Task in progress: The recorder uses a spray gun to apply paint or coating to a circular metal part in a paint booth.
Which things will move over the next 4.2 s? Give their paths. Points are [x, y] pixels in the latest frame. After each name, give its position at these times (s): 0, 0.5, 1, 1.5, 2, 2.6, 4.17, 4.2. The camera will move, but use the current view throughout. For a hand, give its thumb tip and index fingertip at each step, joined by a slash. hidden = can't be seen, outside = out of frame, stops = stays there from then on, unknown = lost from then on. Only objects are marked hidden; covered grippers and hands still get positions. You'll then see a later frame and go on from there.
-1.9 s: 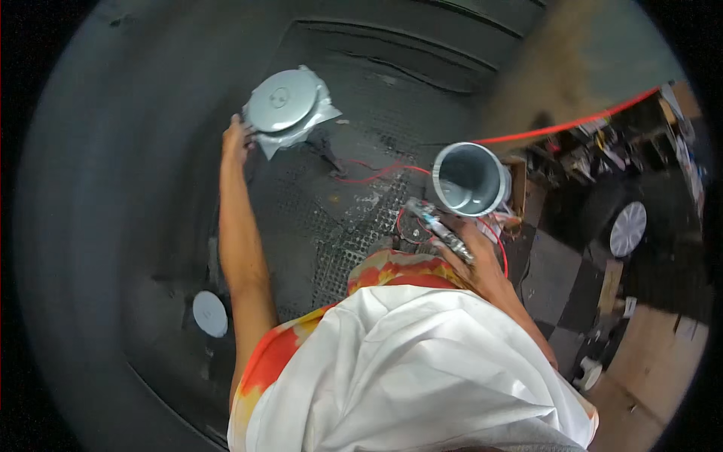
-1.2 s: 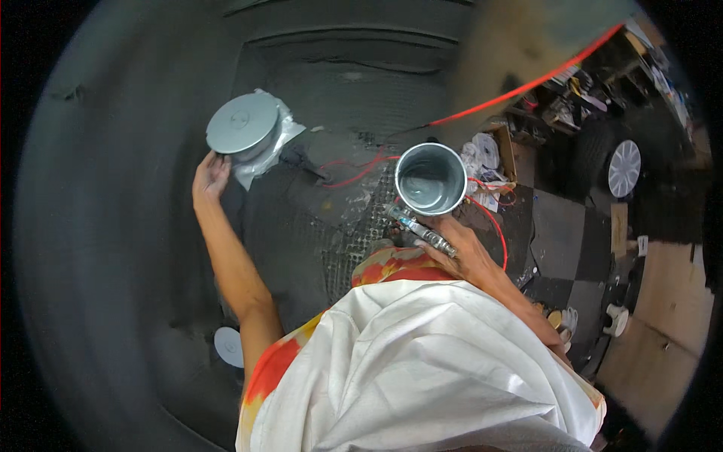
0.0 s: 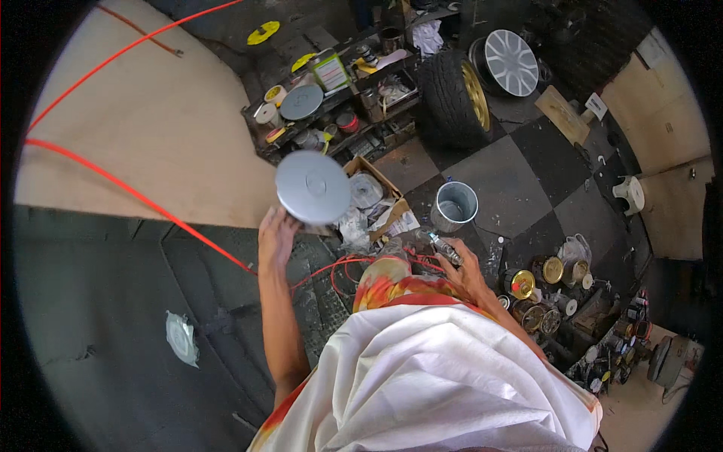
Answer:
metal spray gun with paint cup: [444, 246] [456, 210] [444, 161] [431, 160] [432, 165] [399, 263] [267, 414] [266, 414]
round gray wheel center cap: [313, 188] [319, 47] [322, 54] [318, 55] [322, 55] [322, 55] hidden hidden
red air hose: [350, 262] [360, 223] [404, 167] [396, 167] [401, 175] [353, 314] [240, 390] [238, 389]
left hand: [281, 207]/[287, 199] [305, 78]/[308, 70] [320, 85]/[322, 82] [315, 87]/[320, 88] [330, 110]/[337, 106] [432, 321]/[438, 320] outside outside
right hand: [439, 258]/[441, 242] [453, 219]/[456, 208] [439, 169]/[441, 159] [427, 167]/[428, 156] [430, 173]/[428, 160] [416, 267]/[397, 261] [275, 414]/[261, 413] [274, 414]/[261, 414]

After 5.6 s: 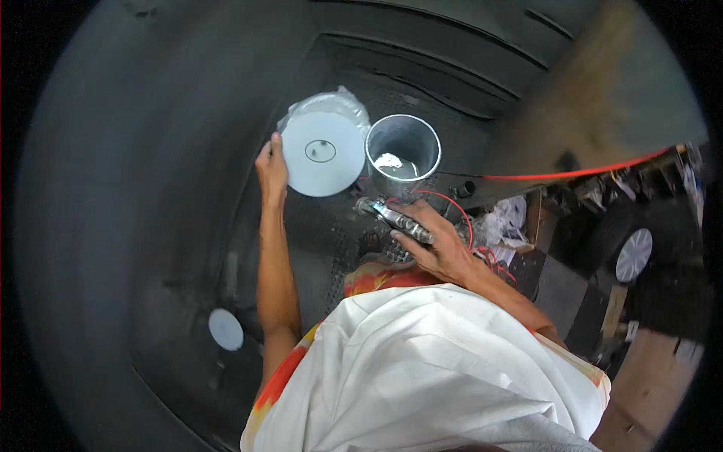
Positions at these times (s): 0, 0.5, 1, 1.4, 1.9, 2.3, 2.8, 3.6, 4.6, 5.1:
metal spray gun with paint cup: [395, 218] [381, 212] [383, 218] [383, 225] [383, 221] [380, 220] [372, 212] [379, 210] [396, 215] [396, 217]
round gray wheel center cap with two dark marks: [322, 153] [338, 139] [336, 141] [335, 146] [327, 171] [333, 167] [331, 158] [325, 154] stops
red air hose: [461, 212] [448, 242] [447, 262] [451, 280] [409, 334] [470, 305] [449, 284] [383, 293] [378, 252] [382, 255]
left hand: [276, 134]/[287, 145] [326, 118]/[320, 100] [337, 163]/[311, 117] [338, 169]/[310, 118] [312, 182]/[310, 174] [338, 178]/[324, 141] [352, 170]/[333, 123] [321, 178]/[299, 139] [324, 142]/[324, 133] [318, 142]/[319, 137]
right hand: [398, 238]/[393, 207] [376, 233]/[382, 205] [373, 236]/[384, 206] [377, 242]/[386, 211] [380, 243]/[388, 209] [379, 243]/[383, 208] [373, 232]/[380, 201] [377, 229]/[386, 199] [392, 228]/[402, 204] [390, 232]/[400, 210]

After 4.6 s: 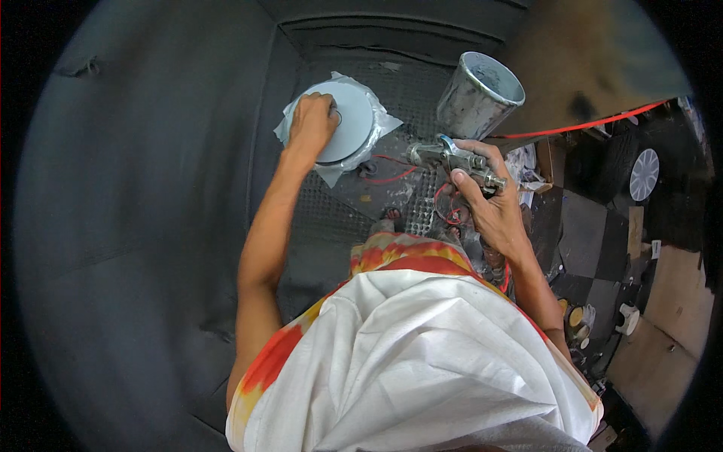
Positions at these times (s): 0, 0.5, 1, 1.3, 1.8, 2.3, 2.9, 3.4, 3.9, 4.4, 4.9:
metal spray gun with paint cup: [455, 158] [455, 161] [456, 162] [455, 163] [505, 145] [504, 167] [504, 121] [503, 124] [514, 121] [500, 163] [494, 177]
red air hose: [446, 206] [451, 207] [456, 211] [458, 213] [479, 203] [467, 211] [452, 214] [434, 218] [439, 224] [448, 228] [472, 246]
left hand: [332, 113]/[328, 104] [327, 112]/[325, 107] [338, 108]/[330, 107] [331, 110]/[328, 102] [296, 116]/[289, 106] [335, 189]/[350, 196] [273, 165]/[300, 156] [394, 190]/[400, 174] [274, 151]/[295, 140] [363, 183]/[369, 168] [392, 235]/[400, 229]
right hand: [456, 173]/[457, 145] [455, 179]/[457, 153] [457, 180]/[457, 154] [458, 181]/[457, 154] [504, 165]/[508, 134] [514, 185]/[510, 155] [507, 138]/[508, 109] [509, 140]/[508, 108] [512, 141]/[517, 114] [495, 177]/[501, 153] [497, 196]/[498, 164]

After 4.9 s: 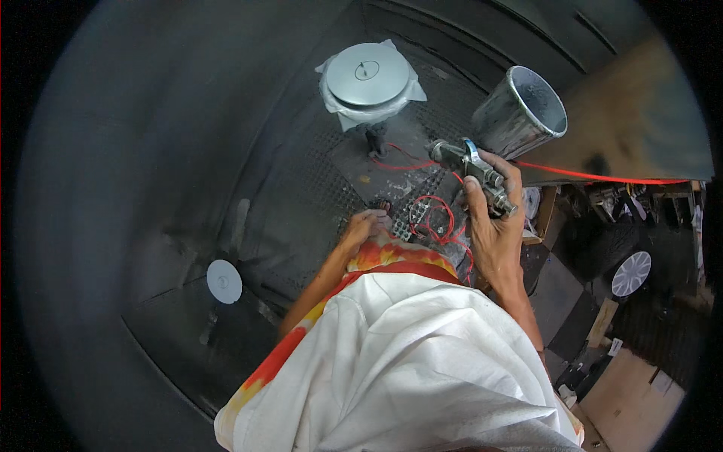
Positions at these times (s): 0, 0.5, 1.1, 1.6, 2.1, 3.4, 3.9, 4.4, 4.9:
metal spray gun with paint cup: [473, 165] [507, 142] [512, 145] [526, 106] [462, 89] [520, 133] [486, 118] [508, 87] [504, 88]
turntable covered in masking wrap: [368, 86] [368, 86] [368, 86] [368, 86] [373, 86] [348, 60] [348, 60] [356, 62] [350, 56]
red air hose: [434, 218] [453, 165] [407, 174] [418, 181] [377, 146] [382, 168] [371, 156] [378, 152] [376, 146]
left hand: [374, 212]/[384, 211] [455, 222]/[463, 216] [495, 271]/[504, 260] [433, 194]/[441, 196] [296, 98]/[322, 101] [372, 185]/[382, 188] [373, 185]/[382, 188] [307, 84]/[332, 89] [382, 156]/[397, 152]
right hand: [470, 181]/[481, 157] [501, 161]/[512, 135] [509, 163]/[521, 138] [519, 122]/[532, 101] [458, 104]/[472, 83] [513, 152]/[531, 128] [468, 146]/[487, 118] [501, 104]/[517, 83] [498, 106]/[515, 86]

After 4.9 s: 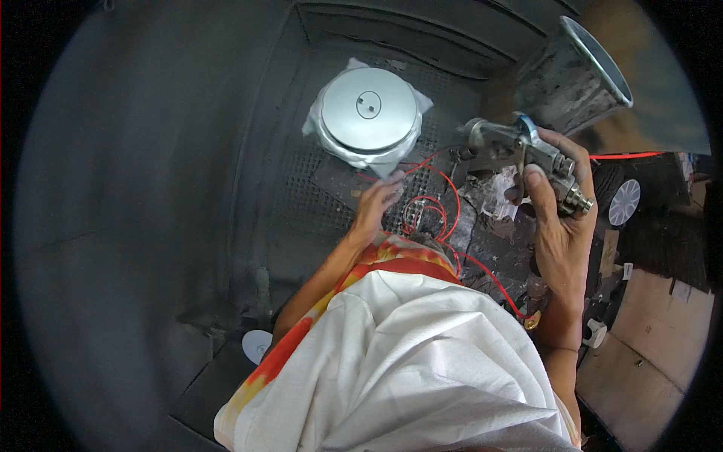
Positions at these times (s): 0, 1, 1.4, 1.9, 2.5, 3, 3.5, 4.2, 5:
metal spray gun with paint cup: [529, 147] [569, 159] [512, 209] [566, 148] [533, 175] [490, 202] [512, 169] [518, 192] [519, 188]
red air hose: [429, 217] [433, 213] [428, 210] [433, 212] [453, 214] [451, 227] [444, 225] [448, 222] [451, 218]
left hand: [388, 185]/[399, 176] [386, 209]/[397, 206] [389, 209]/[400, 207] [390, 209]/[400, 206] [355, 177]/[363, 171] [295, 178]/[302, 167] [342, 179]/[369, 172] unknown
right hand: [529, 169]/[535, 139] [567, 186]/[577, 157] [513, 233]/[518, 194] [566, 168]/[573, 142] [528, 199]/[534, 168] [494, 219]/[499, 189] [516, 186]/[523, 158] [519, 211]/[525, 182] [518, 206]/[523, 176]

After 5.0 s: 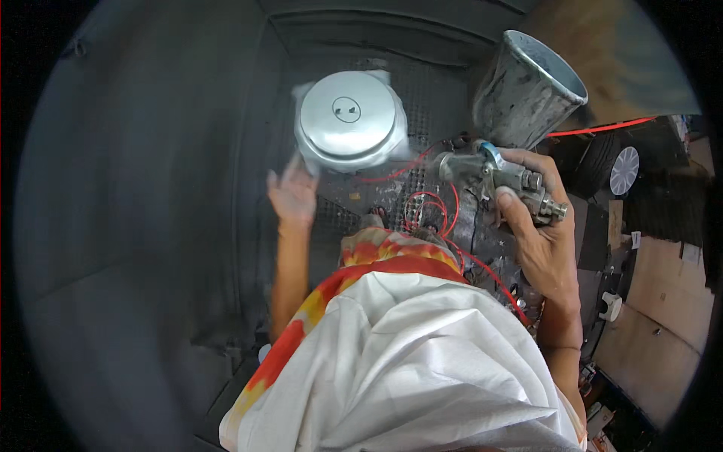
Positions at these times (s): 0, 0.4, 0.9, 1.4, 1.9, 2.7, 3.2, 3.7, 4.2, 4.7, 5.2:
metal spray gun with paint cup: [497, 173] [488, 169] [548, 164] [490, 186] [490, 190] [502, 193] [520, 195] [478, 221] [501, 234] [558, 294] [553, 338]
round gray wheel center cap with two dark marks: [347, 112] [347, 112] [347, 112] [347, 112] [347, 112] [347, 112] [347, 112] [344, 113] [334, 110] [488, 103] [627, 275]
turntable covered in masking wrap: [350, 122] [350, 124] [351, 128] [353, 124] [352, 127] [363, 129] [358, 128] [358, 131] [358, 131] [358, 131] hidden
red air hose: [432, 212] [436, 219] [436, 219] [441, 218] [437, 219] [449, 221] [456, 216] [456, 208] [544, 267] [562, 325] [518, 374]
left hand: [270, 167]/[299, 152] [288, 190]/[312, 182] [319, 184]/[351, 179] [308, 180]/[341, 170] [275, 175]/[299, 165] [193, 180]/[212, 162] [286, 136]/[297, 138] [287, 129]/[296, 126] [278, 125]/[291, 118] [434, 95]/[429, 78] [641, 275]/[638, 273]
right hand: [498, 192]/[501, 160] [488, 197]/[492, 160] [544, 184]/[553, 158] [489, 212]/[493, 175] [491, 211]/[493, 177] [499, 220]/[503, 184] [514, 220]/[528, 191] [474, 244]/[490, 214] [494, 252]/[506, 225] [551, 302]/[564, 287] [545, 338]/[556, 338]

